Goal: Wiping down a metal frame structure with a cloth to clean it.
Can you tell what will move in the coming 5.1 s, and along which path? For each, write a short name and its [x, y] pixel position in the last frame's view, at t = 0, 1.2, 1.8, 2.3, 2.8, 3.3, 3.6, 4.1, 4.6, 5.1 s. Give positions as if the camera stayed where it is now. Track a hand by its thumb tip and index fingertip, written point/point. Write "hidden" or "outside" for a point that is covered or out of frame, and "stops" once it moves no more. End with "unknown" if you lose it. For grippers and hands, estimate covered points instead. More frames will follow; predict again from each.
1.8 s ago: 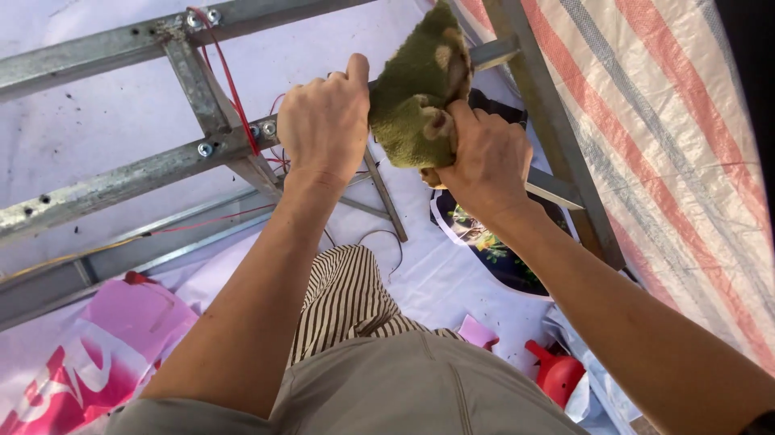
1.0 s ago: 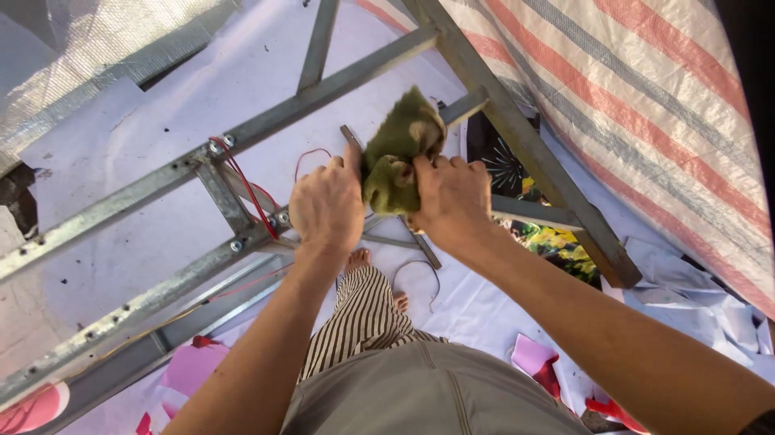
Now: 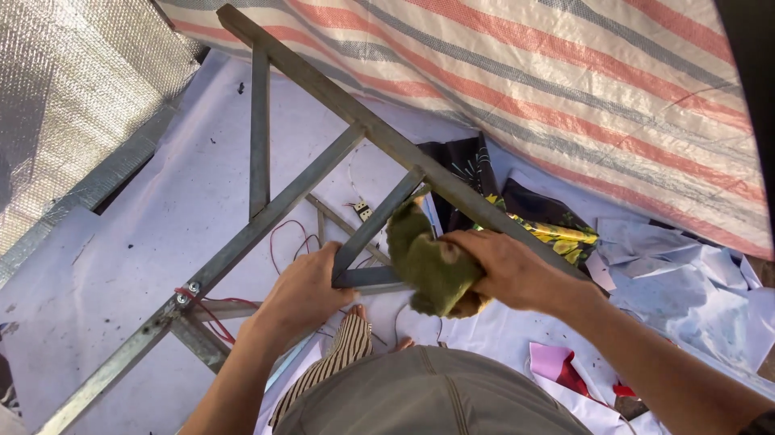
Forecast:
green camouflage cloth: [431, 263] [352, 229] [357, 228] [362, 203] [386, 125] [375, 120] [381, 125] [378, 139] [376, 139] [381, 135]
left hand: [347, 294]/[342, 265] [356, 285]/[325, 283] [359, 291]/[327, 275] [374, 221]/[337, 191] [367, 156]/[363, 109] [383, 183]/[390, 126] [397, 170]/[419, 129] [396, 164]/[417, 142] [400, 169]/[416, 146] [398, 171]/[416, 142]
right hand: [458, 292]/[448, 254] [383, 230]/[354, 199] [395, 226]/[361, 199] [383, 237]/[360, 183] [371, 205]/[373, 102] [401, 199]/[420, 135] [398, 190]/[441, 130] [384, 206]/[432, 140] [389, 202]/[429, 128] [398, 187]/[427, 120]

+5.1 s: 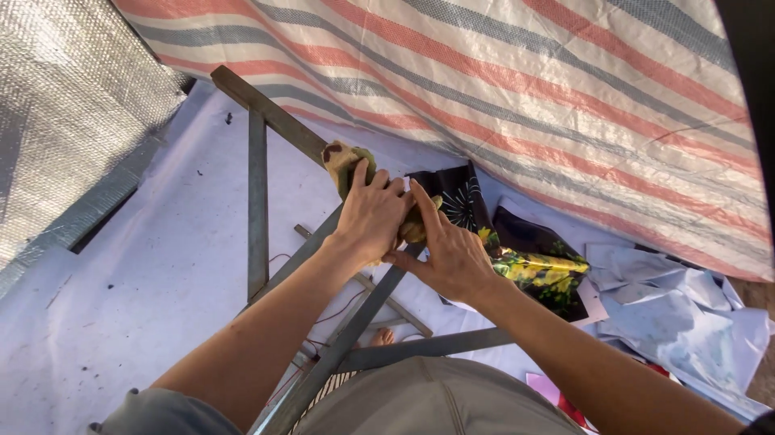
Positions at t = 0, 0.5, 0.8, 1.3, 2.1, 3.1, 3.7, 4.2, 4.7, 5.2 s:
green camouflage cloth: [369, 191] [357, 194] [350, 192] [356, 194] [340, 183] [331, 180] [349, 193] [321, 179] [316, 162] [294, 179]
left hand: [388, 226]/[404, 196] [386, 224]/[391, 191] [371, 212]/[377, 184] [380, 219]/[389, 185] [359, 200]/[360, 183] [399, 191]/[368, 192] [409, 208]/[398, 197] [330, 147]/[322, 144] [356, 164]/[344, 150] [314, 133]/[301, 135]
right hand: [389, 252]/[415, 181] [416, 230]/[415, 179] [417, 231]/[418, 173] [415, 232]/[419, 177] [417, 231]/[420, 179] [411, 228]/[411, 182] [413, 236]/[421, 177] [412, 232]/[410, 187] [412, 229]/[406, 196] [408, 225]/[401, 197]

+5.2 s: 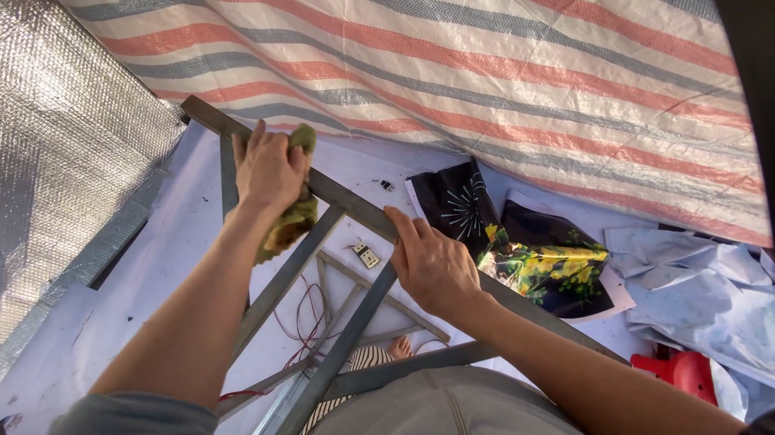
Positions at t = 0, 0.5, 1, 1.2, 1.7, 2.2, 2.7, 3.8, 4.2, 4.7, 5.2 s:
green camouflage cloth: [286, 199] [286, 192] [298, 200] [306, 192] [294, 205] [280, 193] [284, 194] [246, 187] [250, 193] [247, 196] [244, 221]
left hand: [301, 152]/[288, 155] [288, 139]/[278, 135] [306, 150]/[291, 145] [328, 161]/[303, 151] [307, 149]/[290, 149] [281, 130]/[265, 132] [291, 141]/[271, 138] [241, 129]/[205, 111] [242, 151]/[218, 157] [237, 156]/[212, 158] [218, 175]/[180, 192]
right hand: [399, 239]/[390, 210] [400, 238]/[391, 208] [399, 241]/[391, 210] [398, 242]/[391, 210] [399, 240]/[390, 208] [397, 237]/[388, 207] [401, 239]/[398, 189] [401, 243]/[394, 207] [400, 241]/[389, 211] [397, 240]/[387, 208] [404, 233]/[393, 201]

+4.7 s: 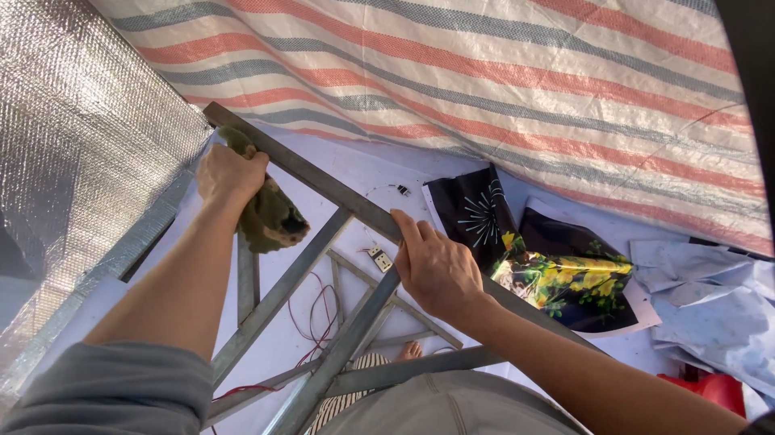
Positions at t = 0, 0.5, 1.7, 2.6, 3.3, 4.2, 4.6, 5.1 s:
green camouflage cloth: [262, 197] [258, 222] [285, 168] [289, 191] [294, 239] [291, 193] [302, 253] [298, 188]
left hand: [254, 159]/[229, 160] [235, 177]/[199, 192] [287, 133]/[273, 145] [298, 172]/[263, 166] [308, 225]/[256, 193] [290, 163]/[245, 136] [306, 243]/[258, 215] [297, 164]/[254, 134]
right hand: [404, 244]/[395, 213] [411, 238]/[401, 207] [376, 208]/[381, 173] [376, 210]/[382, 176] [381, 205]/[387, 176] [381, 205]/[385, 174] [387, 202]/[390, 174] [387, 201]/[390, 172]

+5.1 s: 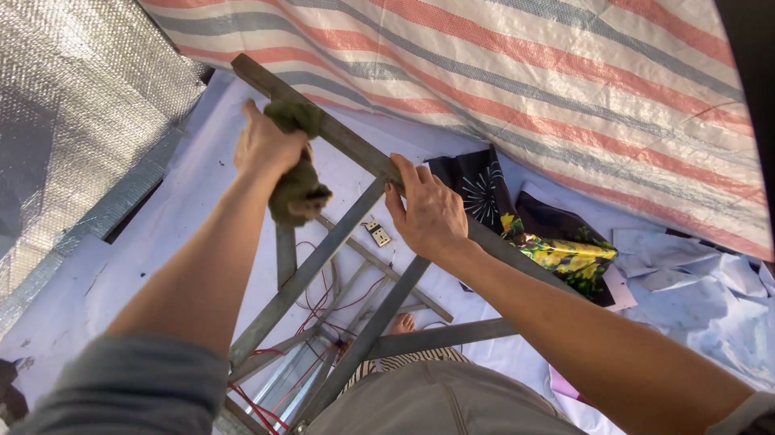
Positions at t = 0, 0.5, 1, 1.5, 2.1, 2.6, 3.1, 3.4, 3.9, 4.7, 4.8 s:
green camouflage cloth: [295, 167] [299, 188] [296, 234] [292, 162] [299, 203] [299, 234] [296, 172] [296, 162] [301, 193] [302, 202] [302, 189]
left hand: [296, 142]/[250, 107] [299, 161]/[252, 130] [307, 218]/[255, 179] [299, 140]/[243, 92] [301, 181]/[251, 143] [300, 219]/[255, 183] [300, 152]/[255, 117] [297, 137]/[256, 106] [306, 173]/[265, 146] [302, 184]/[269, 157] [300, 171]/[266, 146]

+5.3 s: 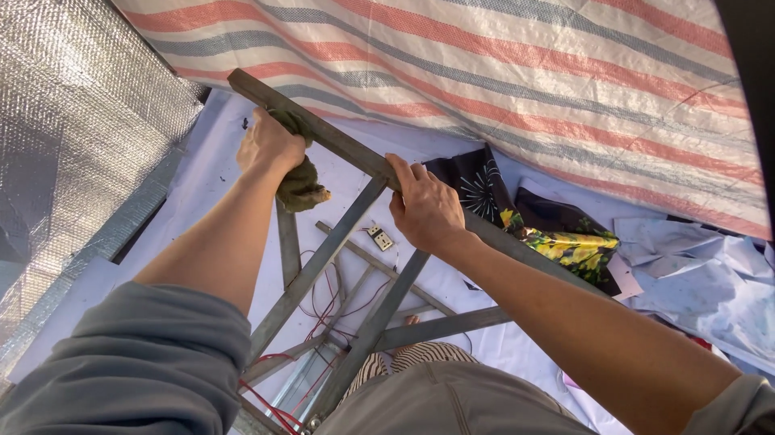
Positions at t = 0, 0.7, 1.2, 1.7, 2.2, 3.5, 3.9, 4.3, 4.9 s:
green camouflage cloth: [297, 164] [303, 176] [309, 222] [304, 219] [293, 239] [441, 228] [423, 229] [402, 243] [398, 251]
left hand: [289, 138]/[258, 117] [305, 153]/[274, 145] [314, 206]/[287, 202] [303, 221]/[278, 211] [286, 228]/[263, 224] [442, 274]/[417, 238] [410, 251]/[393, 251] [379, 234]/[373, 255] [352, 235]/[352, 260]
right hand: [399, 196]/[391, 156] [401, 193]/[394, 154] [402, 189]/[395, 150] [396, 193]/[391, 154] [396, 196]/[393, 153] [446, 248]/[458, 210] [437, 246]/[443, 214] [418, 290]/[415, 243] [451, 295]/[410, 251]

